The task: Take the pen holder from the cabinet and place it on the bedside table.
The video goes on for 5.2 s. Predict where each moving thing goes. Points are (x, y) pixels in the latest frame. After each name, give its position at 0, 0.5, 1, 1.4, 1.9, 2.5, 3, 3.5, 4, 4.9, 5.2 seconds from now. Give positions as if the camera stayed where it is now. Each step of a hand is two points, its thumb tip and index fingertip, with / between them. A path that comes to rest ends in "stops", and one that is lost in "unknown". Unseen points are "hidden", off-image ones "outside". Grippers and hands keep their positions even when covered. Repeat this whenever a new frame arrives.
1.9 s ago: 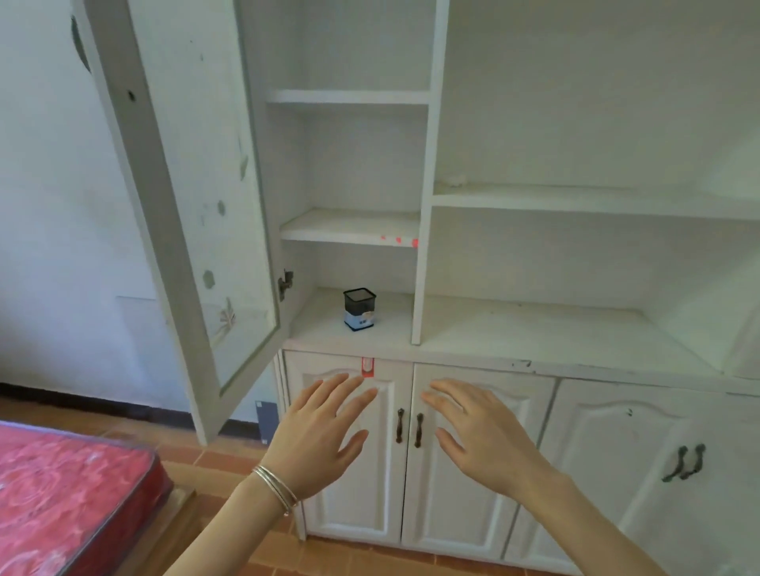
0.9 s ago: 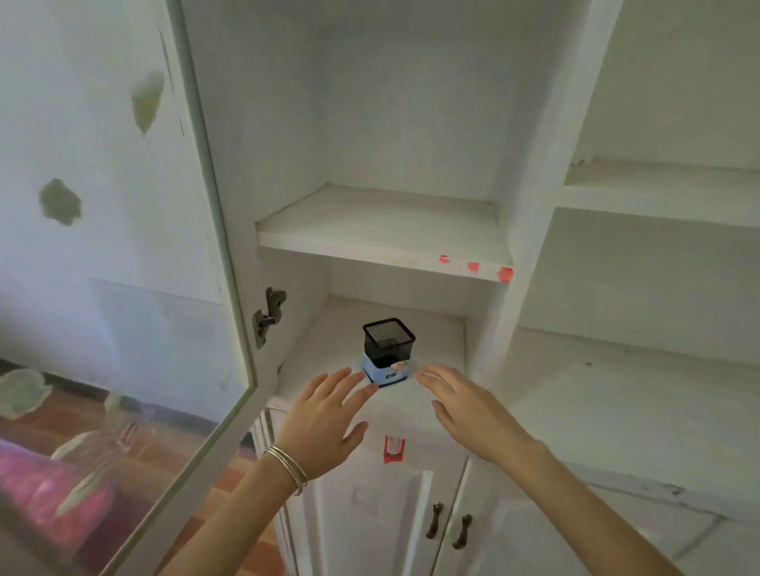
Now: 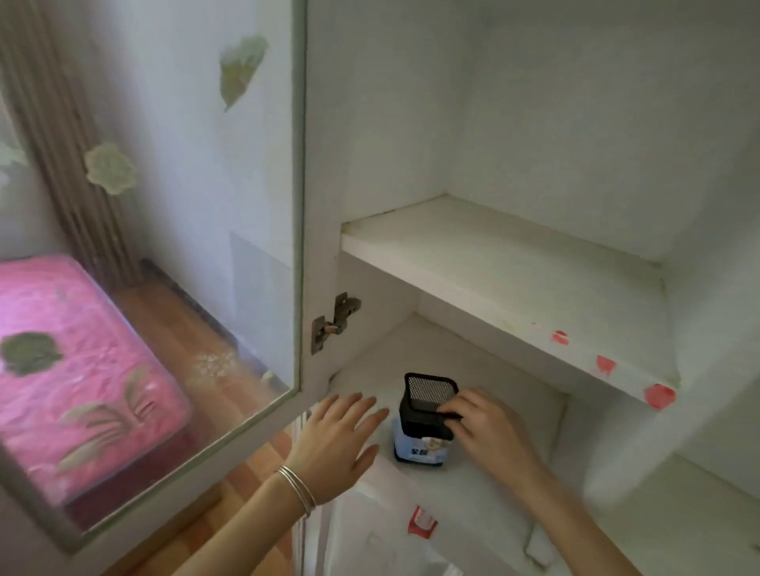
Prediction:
black mesh pen holder: (425, 420) outside outside hidden hidden hidden hidden hidden hidden hidden hidden
left hand: (375, 452)/(379, 420) outside unknown
right hand: (448, 426)/(441, 417) (319, 571)/(302, 568) outside unknown

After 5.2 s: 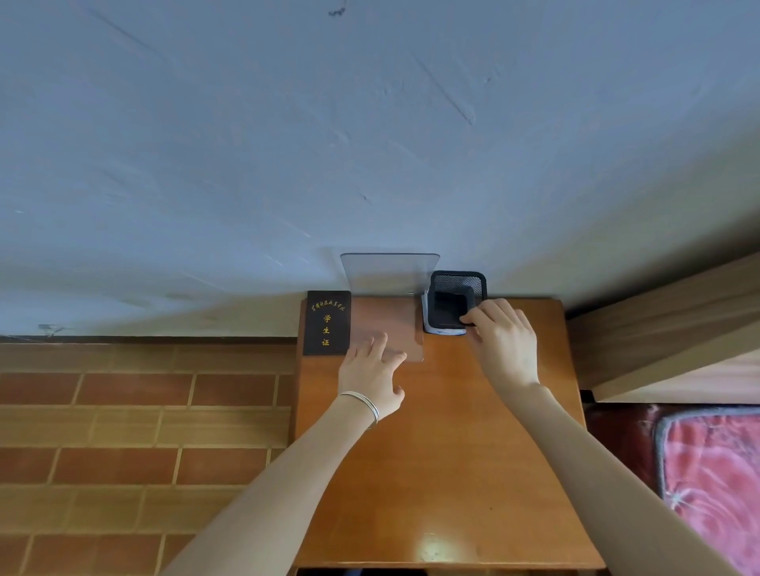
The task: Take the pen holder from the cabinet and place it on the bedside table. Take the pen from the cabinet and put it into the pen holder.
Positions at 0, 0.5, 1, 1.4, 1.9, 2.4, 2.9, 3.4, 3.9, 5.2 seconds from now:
left hand: (401, 378)/(404, 344) (415, 368)/(416, 337) outside unknown
right hand: (482, 332)/(471, 324) (489, 357)/(480, 312) outside unknown

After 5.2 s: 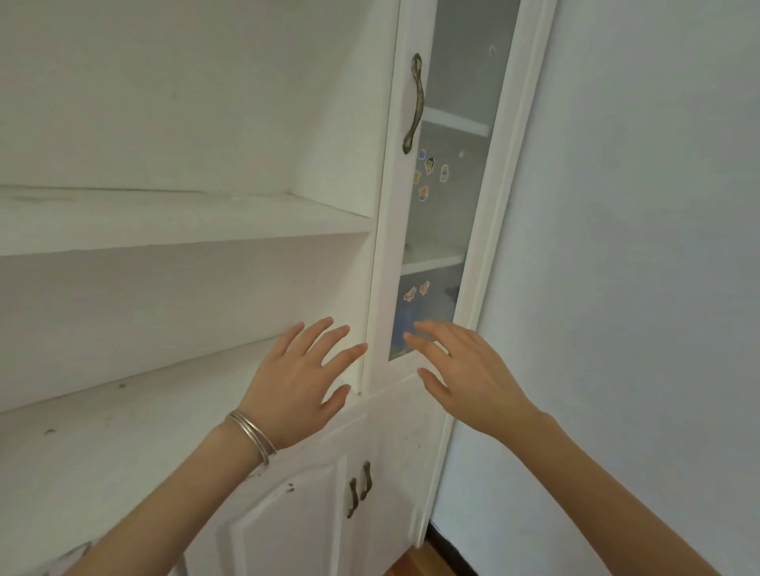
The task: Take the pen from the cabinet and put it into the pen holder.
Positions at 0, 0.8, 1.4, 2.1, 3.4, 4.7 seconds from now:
white glass cabinet door with cartoon stickers: (451, 148) (445, 143) (451, 156) (501, 157) (603, 175) (532, 203)
left hand: (343, 384)/(352, 351) (343, 250)/(344, 215) (338, 253)/(342, 217) (353, 278)/(357, 241) (523, 319)/(503, 305) (413, 274)/(401, 262)
right hand: (423, 370)/(413, 336) (383, 235)/(373, 211) (399, 230)/(399, 221) (461, 240)/(466, 239) (635, 265)/(625, 254) (426, 251)/(412, 244)

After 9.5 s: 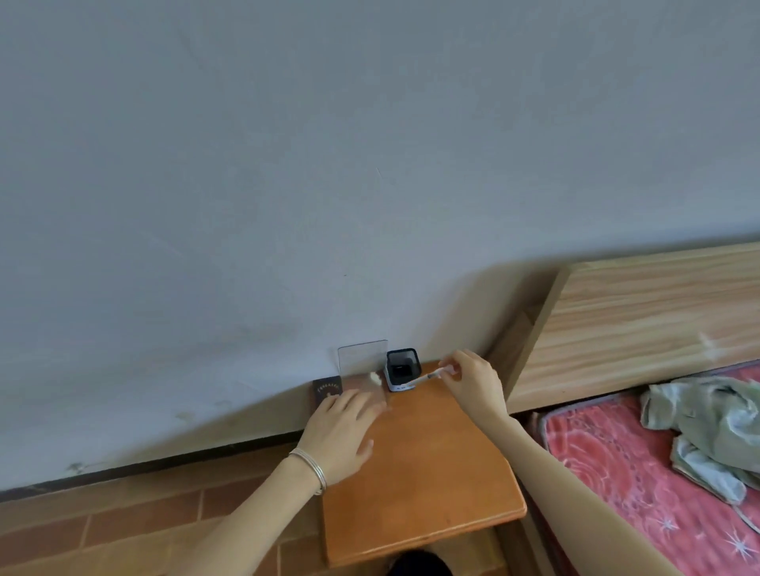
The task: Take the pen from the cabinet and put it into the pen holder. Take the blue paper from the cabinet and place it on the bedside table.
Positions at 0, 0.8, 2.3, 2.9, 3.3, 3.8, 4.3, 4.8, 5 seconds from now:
white pen: (427, 376) (411, 370) hidden hidden hidden hidden hidden hidden hidden
left hand: (368, 464)/(382, 419) (379, 398)/(374, 371) unknown
right hand: (446, 372)/(448, 376) (425, 373)/(416, 365) unknown

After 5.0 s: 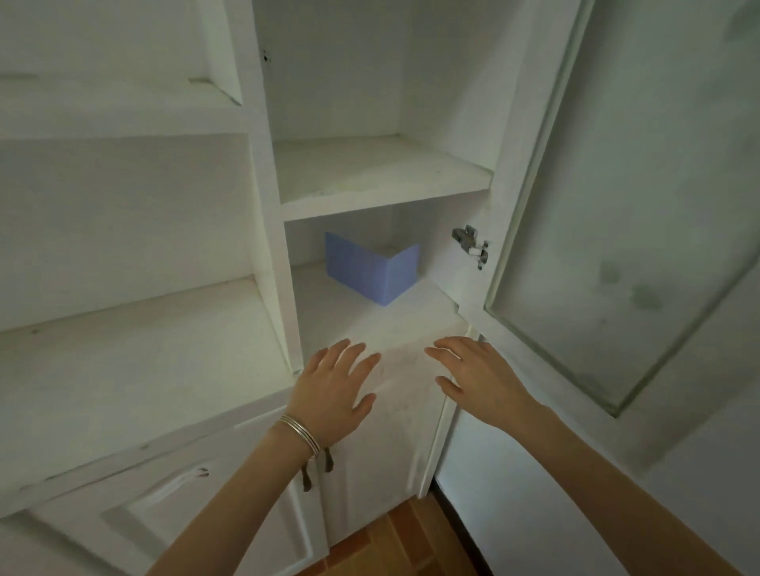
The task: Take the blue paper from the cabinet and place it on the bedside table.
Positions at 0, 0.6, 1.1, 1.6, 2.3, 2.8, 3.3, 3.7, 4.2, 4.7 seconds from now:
folded blue paper: (373, 270) (370, 272) (384, 292) (431, 345) outside hidden hidden hidden hidden hidden
left hand: (370, 394)/(368, 365) (366, 339)/(364, 318) (360, 322)/(356, 294) (389, 355)/(415, 303) outside unknown
right hand: (441, 384)/(432, 352) (391, 280)/(388, 259) (415, 287)/(416, 285) (476, 347)/(476, 345) unknown

